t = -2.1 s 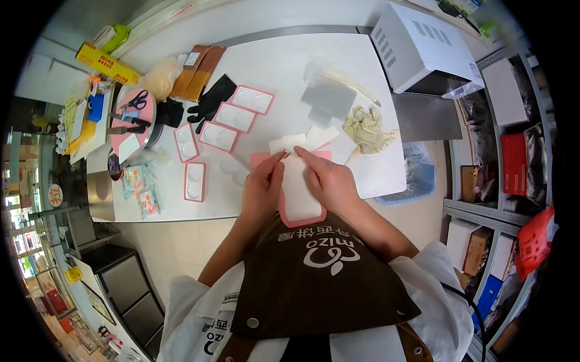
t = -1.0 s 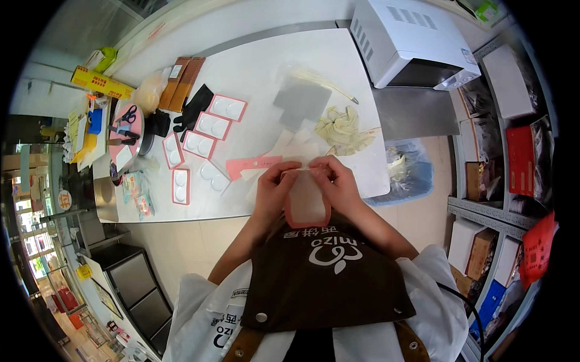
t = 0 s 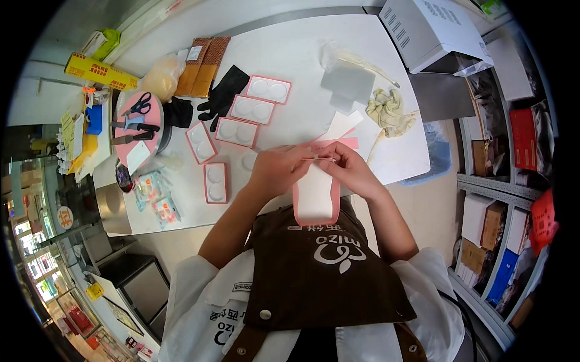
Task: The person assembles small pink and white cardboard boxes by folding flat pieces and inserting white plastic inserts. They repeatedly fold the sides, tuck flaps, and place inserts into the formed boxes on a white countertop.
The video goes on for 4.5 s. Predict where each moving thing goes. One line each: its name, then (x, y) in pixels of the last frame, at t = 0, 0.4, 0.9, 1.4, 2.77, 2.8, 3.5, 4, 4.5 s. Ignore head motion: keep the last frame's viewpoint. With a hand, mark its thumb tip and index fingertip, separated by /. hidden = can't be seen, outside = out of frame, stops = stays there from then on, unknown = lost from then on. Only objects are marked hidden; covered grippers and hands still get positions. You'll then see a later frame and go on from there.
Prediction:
pink and white cardboard box: (316, 191) (318, 192) (328, 189) (324, 185) (319, 171) (320, 173) (309, 175) (314, 178) (308, 185)
left hand: (307, 162)/(310, 158) (312, 170)/(315, 163) (324, 160)/(326, 156) (323, 157)/(324, 155) (306, 145)/(311, 137) (305, 146)/(310, 136) (285, 160)/(290, 152) (292, 166)/(297, 153) (292, 171)/(297, 161)
right hand: (320, 161)/(319, 155) (324, 171)/(326, 163) (337, 162)/(343, 160) (336, 162)/(342, 162) (331, 156)/(329, 142) (332, 157)/(330, 142) (328, 177)/(327, 161) (319, 201)/(322, 197) (316, 209)/(310, 171)

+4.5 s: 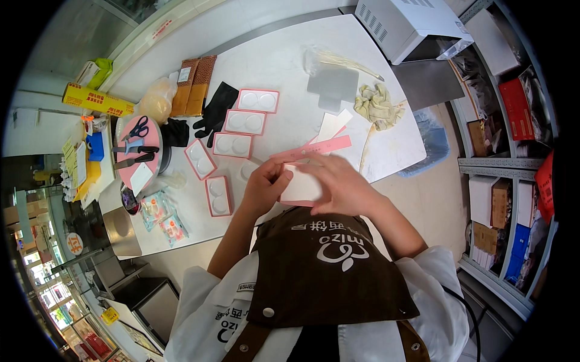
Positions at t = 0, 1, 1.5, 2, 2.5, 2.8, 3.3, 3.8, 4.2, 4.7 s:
pink and white cardboard box: (304, 185) (263, 210) (241, 221) (254, 189) (276, 186) (279, 197) (287, 212) (294, 202) (282, 184) (279, 172)
white plastic insert: (248, 171) (248, 171) (235, 169) (257, 173) (279, 173) (279, 192) (281, 213) (287, 207) (277, 186) (276, 173)
left hand: (288, 174)/(292, 163) (259, 219)/(239, 202) (240, 229)/(218, 218) (246, 203)/(234, 151) (273, 182)/(274, 136) (270, 194)/(280, 151) (254, 190)/(285, 159) (273, 180)/(287, 163) (259, 162)/(262, 151) (267, 171)/(276, 169)
right hand: (315, 207)/(304, 171) (276, 196)/(267, 177) (245, 181)/(238, 153) (267, 178)/(270, 125) (274, 196)/(286, 151) (276, 204)/(285, 164) (289, 197)/(288, 157) (299, 181)/(294, 157) (293, 187)/(290, 173) (297, 189)/(299, 173)

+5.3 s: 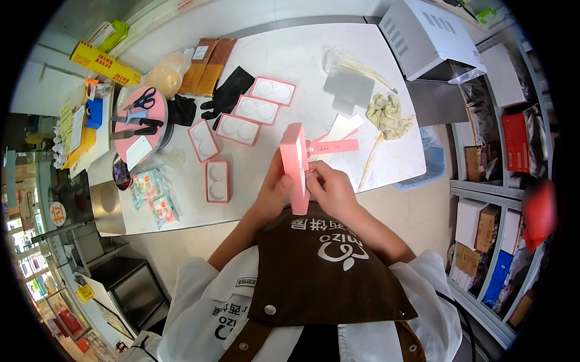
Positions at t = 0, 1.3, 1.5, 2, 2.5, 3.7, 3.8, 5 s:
pink and white cardboard box: (295, 167) (282, 168) (285, 158) (318, 128) (306, 69) (307, 95) (306, 95) (325, 85)
white plastic insert: (302, 158) (286, 166) (291, 141) (300, 96) (305, 69) (306, 93) (305, 92) (324, 83)
pink box with white insert: (273, 91) (273, 91) (273, 91) (273, 91) (273, 91) (281, 105) (282, 105) (301, 89)
pink box with white insert: (257, 110) (257, 110) (257, 110) (257, 110) (257, 110) (257, 110) (257, 110) (278, 98)
pink box with white insert: (238, 129) (238, 129) (238, 129) (238, 129) (238, 129) (238, 129) (238, 129) (255, 105)
pink box with white insert: (204, 140) (204, 140) (204, 140) (204, 140) (204, 140) (227, 158) (227, 155) (235, 115)
pink box with white insert: (217, 181) (217, 181) (217, 181) (219, 175) (181, 149) (206, 169) (206, 166) (216, 120)
left hand: (291, 171)/(297, 143) (277, 160)/(285, 142) (287, 155)/(275, 132) (232, 188)/(211, 170) (199, 156)/(182, 151) (227, 176)/(209, 171) (227, 171)/(209, 166) (228, 111)/(221, 101)
right hand: (308, 175)/(306, 169) (307, 171)/(312, 134) (293, 193)/(299, 149) (320, 142)/(334, 121) (312, 88)/(315, 66) (302, 118)/(297, 111) (301, 119)/(295, 111) (321, 112)/(316, 98)

